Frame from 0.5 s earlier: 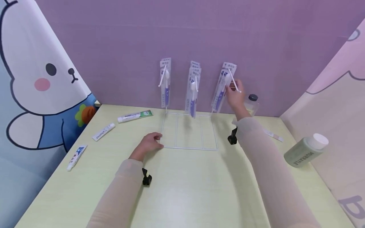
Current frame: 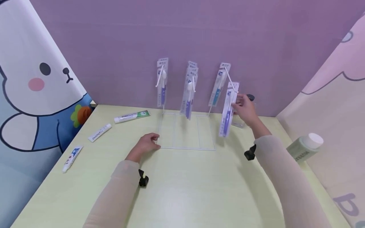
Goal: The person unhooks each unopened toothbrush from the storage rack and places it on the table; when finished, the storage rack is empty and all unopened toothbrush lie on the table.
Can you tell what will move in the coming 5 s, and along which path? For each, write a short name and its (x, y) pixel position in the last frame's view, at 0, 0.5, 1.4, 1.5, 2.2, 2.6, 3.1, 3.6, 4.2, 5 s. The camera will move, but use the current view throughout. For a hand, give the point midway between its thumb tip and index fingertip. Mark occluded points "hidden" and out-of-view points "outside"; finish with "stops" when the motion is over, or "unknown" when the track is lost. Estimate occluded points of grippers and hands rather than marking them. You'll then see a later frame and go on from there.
packaged purple toothbrush: (229, 109) (228, 142) (228, 149) stops
packaged blue toothbrush: (219, 85) (219, 85) (219, 85) (219, 85) (219, 85) (219, 86) (221, 87) (234, 99) (238, 141) (237, 148)
right hand: (233, 99) (230, 130) (227, 138) (227, 139) (224, 94) (221, 83) (224, 82) (237, 90) (239, 128) (238, 138)

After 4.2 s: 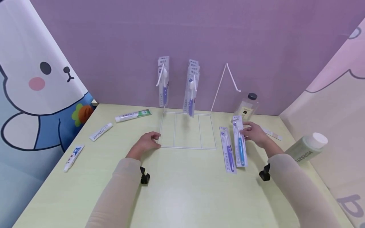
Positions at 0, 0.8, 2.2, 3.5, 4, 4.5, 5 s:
packaged blue toothbrush: (240, 141) (238, 148) hidden (238, 149) stops
packaged purple toothbrush: (192, 93) (192, 93) (192, 93) (215, 161) (214, 183) stops
right hand: (241, 128) (240, 138) (193, 87) (217, 140) (214, 160) (216, 163) (208, 135)

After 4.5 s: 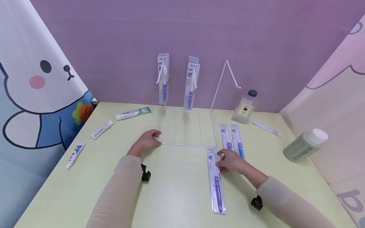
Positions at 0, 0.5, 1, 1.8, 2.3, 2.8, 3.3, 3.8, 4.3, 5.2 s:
packaged purple toothbrush: (191, 87) (191, 87) (191, 87) (192, 88) (201, 93) (204, 127) (201, 157) (199, 176) (198, 181) (198, 181)
right hand: (216, 160) (208, 132) (197, 92) (194, 80) (204, 82) (209, 111) (205, 136) (203, 154) (201, 158) (198, 95)

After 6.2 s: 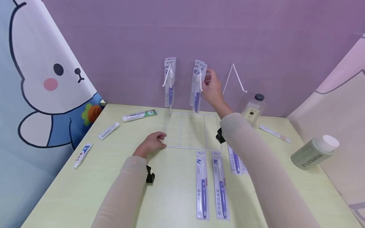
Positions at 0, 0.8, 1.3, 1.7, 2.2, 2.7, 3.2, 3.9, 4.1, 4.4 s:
packaged purple toothbrush: (198, 87) (202, 122) (191, 157) (185, 173) (186, 181) stops
right hand: (202, 76) (207, 108) (197, 136) (191, 152) (190, 157) (193, 152) (195, 113) (199, 77) stops

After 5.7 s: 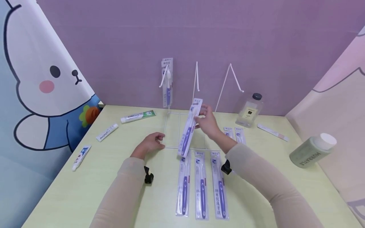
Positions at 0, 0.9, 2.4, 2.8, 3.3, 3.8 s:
packaged purple toothbrush: (190, 128) (169, 171) (168, 183) stops
left hand: (163, 141) (163, 141) (163, 141) (163, 141) (160, 103) (164, 84)
right hand: (196, 111) (174, 150) (215, 141) stops

